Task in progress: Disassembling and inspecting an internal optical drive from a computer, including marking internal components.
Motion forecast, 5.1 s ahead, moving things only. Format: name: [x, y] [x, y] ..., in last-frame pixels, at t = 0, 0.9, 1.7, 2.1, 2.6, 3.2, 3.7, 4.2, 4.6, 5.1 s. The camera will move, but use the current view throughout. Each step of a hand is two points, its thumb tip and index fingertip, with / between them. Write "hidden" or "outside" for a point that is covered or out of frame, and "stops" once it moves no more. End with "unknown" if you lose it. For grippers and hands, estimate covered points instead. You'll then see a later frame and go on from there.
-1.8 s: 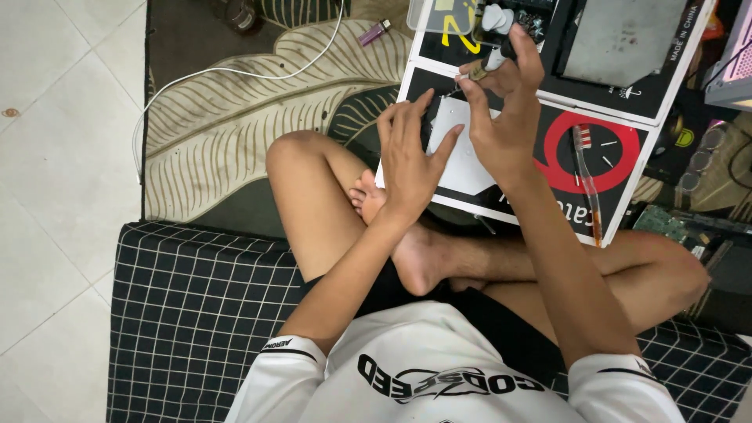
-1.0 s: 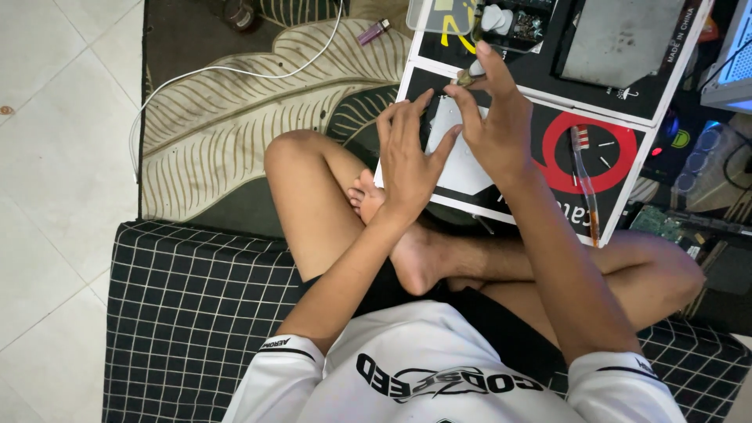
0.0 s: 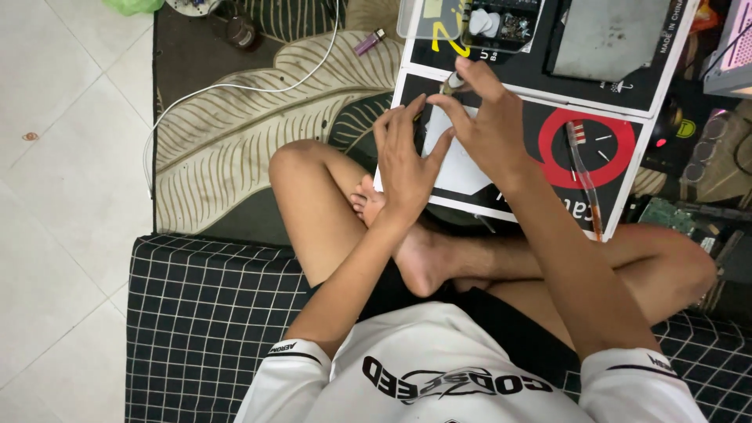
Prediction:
precision screwdriver: [451, 83] [456, 73] [449, 71] [452, 57] [451, 65] [444, 58] [448, 63] [445, 66] [554, 91] [543, 148]
left hand: [450, 134]/[423, 97] [450, 132]/[423, 97] [449, 132]/[421, 97] [448, 131]/[421, 94] [446, 131]/[419, 95] [442, 131]/[417, 94] [444, 130]/[417, 97] [442, 131]/[416, 94] [447, 130]/[421, 99] [437, 119]/[426, 99]
right hand: [437, 98]/[458, 61] [435, 86]/[473, 46] [431, 88]/[460, 42] [436, 83]/[463, 28] [424, 81]/[464, 29] [427, 85]/[453, 29] [420, 82]/[459, 31] [431, 83]/[457, 36] [534, 114]/[604, 59] [520, 159]/[550, 130]

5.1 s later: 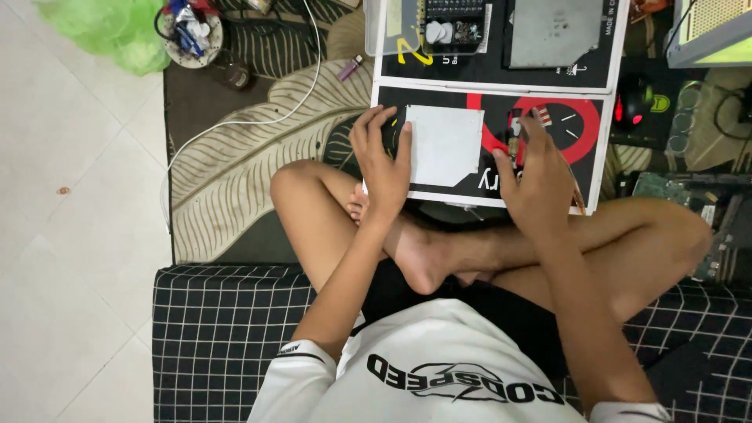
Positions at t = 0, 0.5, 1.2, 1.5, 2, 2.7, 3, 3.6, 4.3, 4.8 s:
silver optical drive with black bezel: [443, 145] [448, 145] [454, 155] [439, 162] [471, 202] [481, 235] [467, 222] [462, 171] [461, 170] [458, 155]
toothbrush with red and white bristles: [566, 168] [566, 168] [566, 168] [566, 168] [566, 168] [566, 168] [566, 168] [571, 164] [525, 185] [591, 182]
left hand: [409, 127]/[396, 111] [431, 171]/[399, 143] [413, 173]/[406, 149] [421, 183]/[395, 156] [427, 217]/[422, 205] [431, 244]/[443, 221] [445, 242]/[434, 202] [461, 182]/[465, 164] [465, 179]/[469, 163] [453, 169]/[449, 161]
right hand: [495, 154]/[517, 122] [462, 169]/[485, 154] [457, 183]/[488, 158] [471, 196]/[495, 170] [497, 221]/[513, 188] [515, 239]/[516, 205] [530, 221]/[528, 192] [570, 191]/[566, 185] [518, 227]/[516, 214] [573, 198]/[572, 198]

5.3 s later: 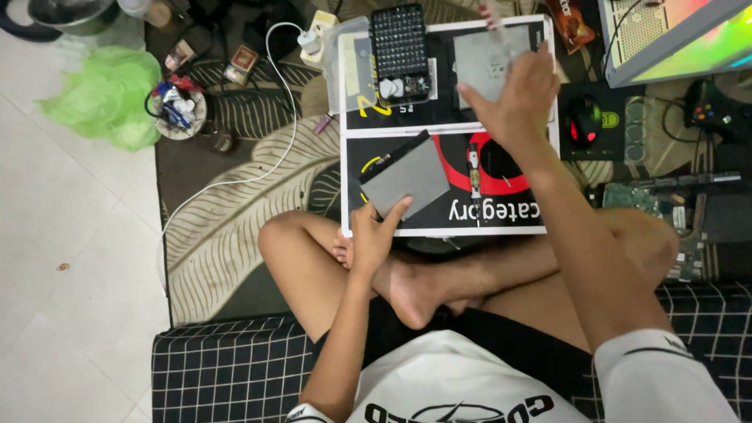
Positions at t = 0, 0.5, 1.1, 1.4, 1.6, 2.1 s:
silver optical drive with black bezel: [405, 179] [403, 180] [398, 184] [390, 184] [394, 202] hidden
toothbrush with red and white bristles: [505, 47] [483, 45] [491, 54] [501, 61] [449, 208] [642, 220]
gray metal cover plate: [490, 66] [484, 67] [492, 71] [478, 97] [441, 204] [481, 133]
left hand: [407, 201]/[395, 221] [403, 202]/[394, 216] [383, 198]/[387, 191] [363, 189]/[366, 184] [375, 186]/[395, 190] [459, 141]/[454, 126]
right hand: [463, 88]/[518, 66] [457, 89]/[502, 55] [467, 102]/[515, 59] [465, 147]/[502, 110] [457, 252]/[464, 187] [585, 227]/[610, 240]

